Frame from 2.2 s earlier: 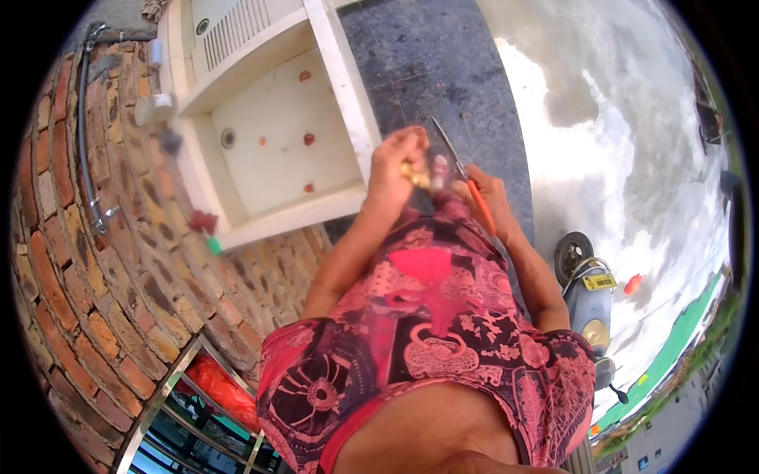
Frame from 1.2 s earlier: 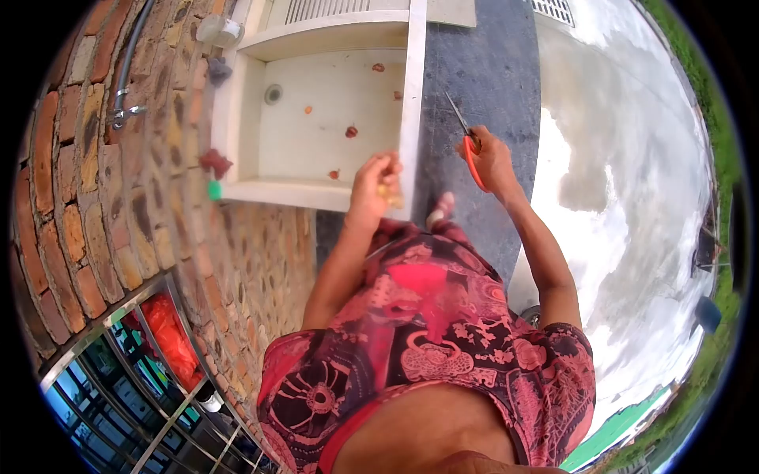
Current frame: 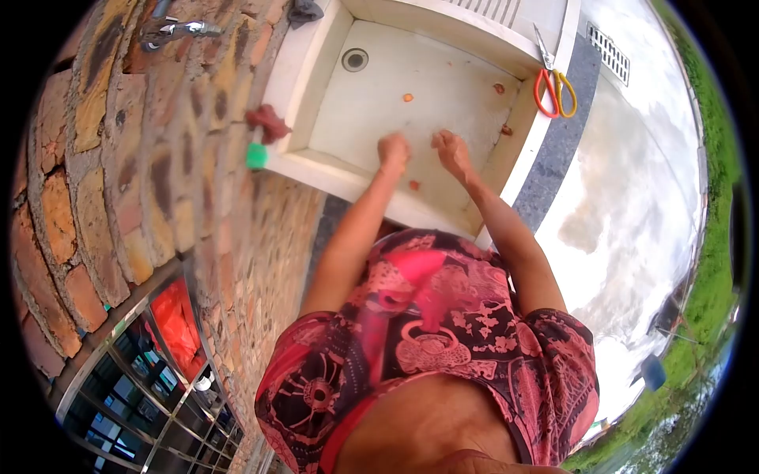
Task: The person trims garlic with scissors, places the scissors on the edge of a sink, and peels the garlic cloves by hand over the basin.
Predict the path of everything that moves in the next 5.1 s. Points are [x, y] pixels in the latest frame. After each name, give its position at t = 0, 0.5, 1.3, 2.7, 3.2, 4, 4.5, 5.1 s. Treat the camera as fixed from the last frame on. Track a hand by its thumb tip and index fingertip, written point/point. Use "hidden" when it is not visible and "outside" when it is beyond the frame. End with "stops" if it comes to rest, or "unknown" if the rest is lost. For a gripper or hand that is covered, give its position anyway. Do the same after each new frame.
left hand: [400, 136]/[400, 144] [390, 136]/[390, 136] [393, 116]/[400, 129] [408, 152]/[415, 150] [412, 158]/[409, 163] [420, 159]/[415, 161] [428, 150]/[426, 148] [430, 155]/[430, 145]
right hand: [437, 136]/[436, 143] [451, 139]/[442, 144] [433, 148]/[431, 151] [410, 157]/[424, 153] [412, 168]/[423, 160] [419, 168]/[430, 161] [439, 151]/[433, 149] [425, 166]/[429, 158]

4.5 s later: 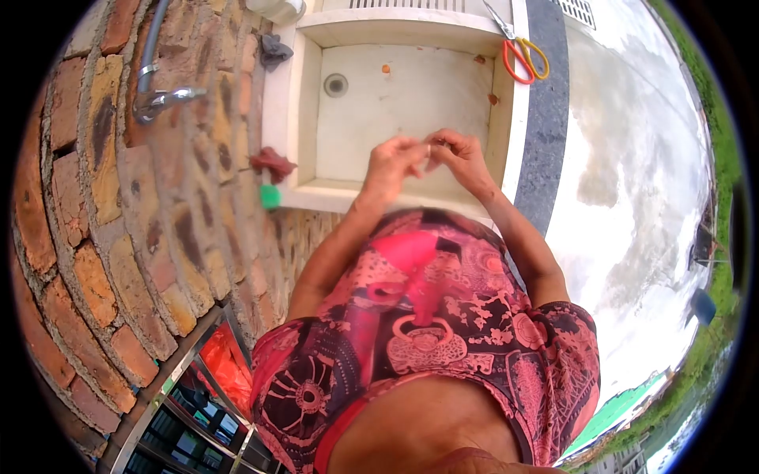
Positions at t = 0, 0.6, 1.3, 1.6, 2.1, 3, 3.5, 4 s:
right hand: [431, 146]/[426, 145] [422, 162]/[424, 154] [417, 166]/[420, 158] [430, 154]/[424, 153] [422, 150]/[417, 152] [429, 141]/[426, 151] [434, 150]/[432, 152] [435, 156]/[434, 156]

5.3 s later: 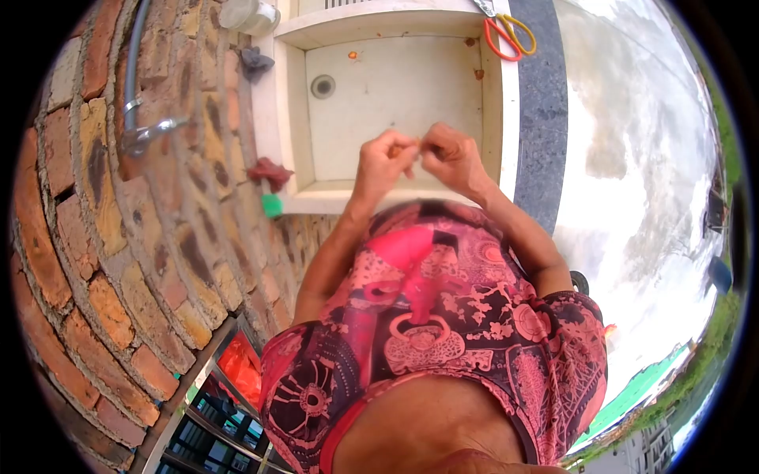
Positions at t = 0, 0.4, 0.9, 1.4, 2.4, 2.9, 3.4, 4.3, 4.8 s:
garlic cloves: [417, 148] [414, 149] [411, 137] [411, 139] [409, 142] [410, 141] [410, 142] [387, 131] hidden
left hand: [417, 145]/[415, 149] [406, 147]/[414, 146] [408, 141]/[407, 137] [409, 145]/[408, 143] [407, 147]/[407, 147] [400, 141]/[405, 139] [409, 142]/[413, 144] [379, 125]/[390, 128] [374, 134]/[382, 127]
right hand: [428, 149]/[428, 146] [436, 147]/[434, 148] [418, 141]/[420, 144] [418, 141]/[420, 146] [418, 140]/[421, 147] [418, 144]/[421, 149] [419, 136]/[421, 143] [429, 135]/[435, 129] [413, 125]/[410, 140]

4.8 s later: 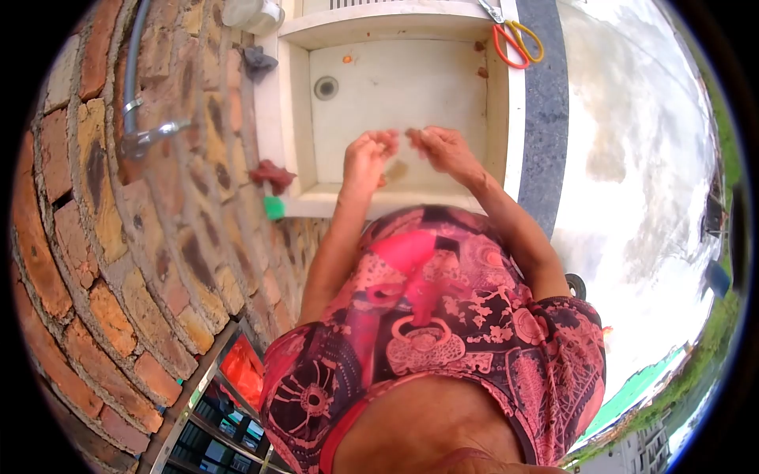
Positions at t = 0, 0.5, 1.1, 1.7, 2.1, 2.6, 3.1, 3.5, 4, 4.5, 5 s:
left hand: [380, 141]/[389, 133] [408, 145]/[413, 149] [404, 144]/[403, 157] [419, 169]/[414, 161] [403, 150]/[401, 147] [411, 157]/[409, 156] [414, 161]/[414, 157] [415, 153]/[418, 153] [407, 147]/[414, 146] [410, 150]/[408, 142] [411, 150]/[417, 155]
right hand: [419, 133]/[417, 148] [420, 137]/[421, 145] [417, 155]/[418, 155] [419, 159]/[423, 155] [436, 142]/[432, 140] [420, 153]/[420, 159] [420, 159]/[422, 164] [427, 155]/[426, 160] [428, 151]/[424, 149] [429, 139]/[426, 146] [425, 144]/[426, 153]

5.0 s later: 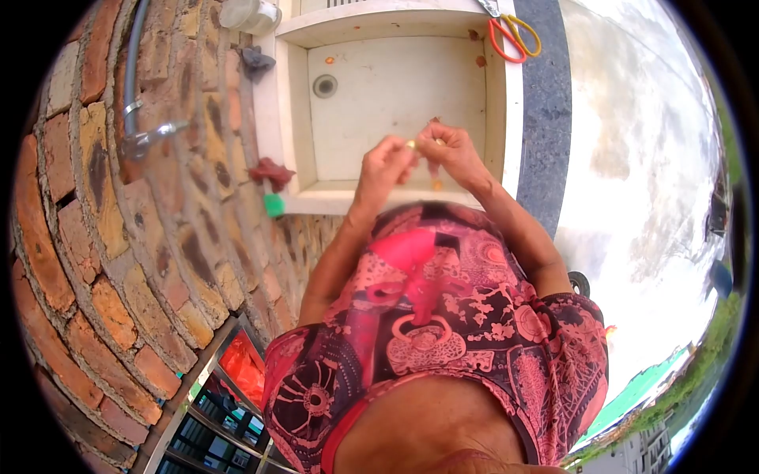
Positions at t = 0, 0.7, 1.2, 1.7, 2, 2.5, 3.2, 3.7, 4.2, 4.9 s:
garlic cloves: [410, 145] [407, 141] [405, 139] [392, 144] [403, 155] [424, 134] [407, 136] [396, 137] [401, 133] [395, 138]
left hand: [406, 147]/[412, 152] [366, 140]/[369, 145] [419, 140]/[415, 136] [384, 130]/[388, 131] [399, 136]/[406, 142] [412, 128]/[421, 135] [402, 139]/[402, 139] [390, 122]/[400, 131] [394, 118]/[395, 127] [388, 119]/[391, 135]
right hand: [420, 141]/[421, 150] [448, 132]/[448, 134] [429, 125]/[427, 133] [446, 123]/[432, 122] [438, 131]/[427, 119] [425, 141]/[427, 135] [440, 134]/[440, 140] [428, 127]/[426, 134] [406, 125]/[409, 134] [401, 123]/[400, 130]

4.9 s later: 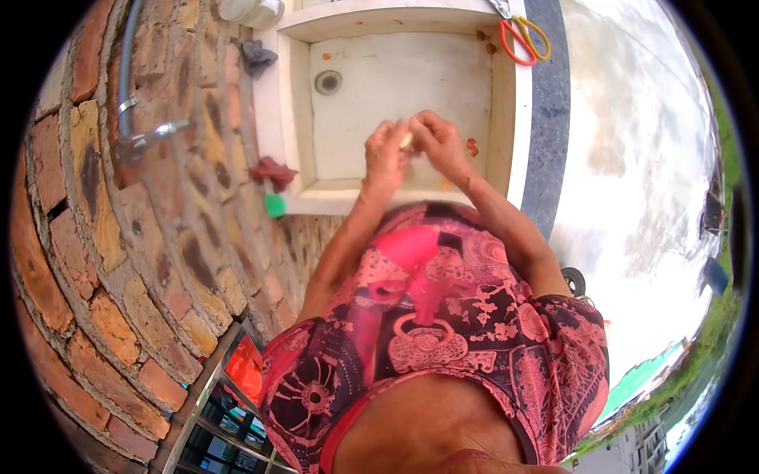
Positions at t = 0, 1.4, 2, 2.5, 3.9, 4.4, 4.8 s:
left hand: [399, 121]/[401, 136] [404, 132]/[411, 132] [400, 133]/[404, 130] [404, 138]/[409, 132] [408, 133]/[416, 135] [405, 135]/[403, 141] [412, 140]/[410, 145]
right hand: [412, 125]/[411, 132] [424, 137]/[422, 146] [422, 137]/[425, 141] [423, 137]/[424, 142] [438, 127]/[434, 129] [422, 138]/[422, 145] [424, 141]/[424, 146]

